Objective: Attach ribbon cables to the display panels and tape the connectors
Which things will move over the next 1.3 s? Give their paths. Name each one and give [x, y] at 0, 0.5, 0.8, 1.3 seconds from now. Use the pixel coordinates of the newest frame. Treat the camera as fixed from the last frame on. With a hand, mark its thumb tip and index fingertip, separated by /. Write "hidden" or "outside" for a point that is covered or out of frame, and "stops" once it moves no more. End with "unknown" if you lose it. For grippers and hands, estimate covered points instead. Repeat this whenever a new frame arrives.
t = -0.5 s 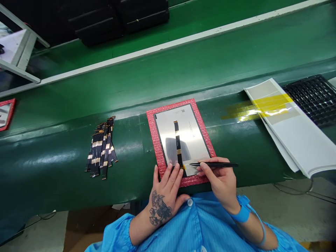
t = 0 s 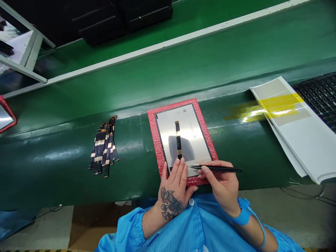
black tweezers: [217, 169] [219, 169] [219, 170] [234, 160]
left hand: [197, 186]/[187, 166] [177, 190]/[174, 170] [187, 186]/[181, 163] [151, 174]/[153, 158]
right hand: [203, 167]/[209, 164] [204, 167]/[209, 165] [204, 168]/[208, 165] [222, 158]/[225, 156]

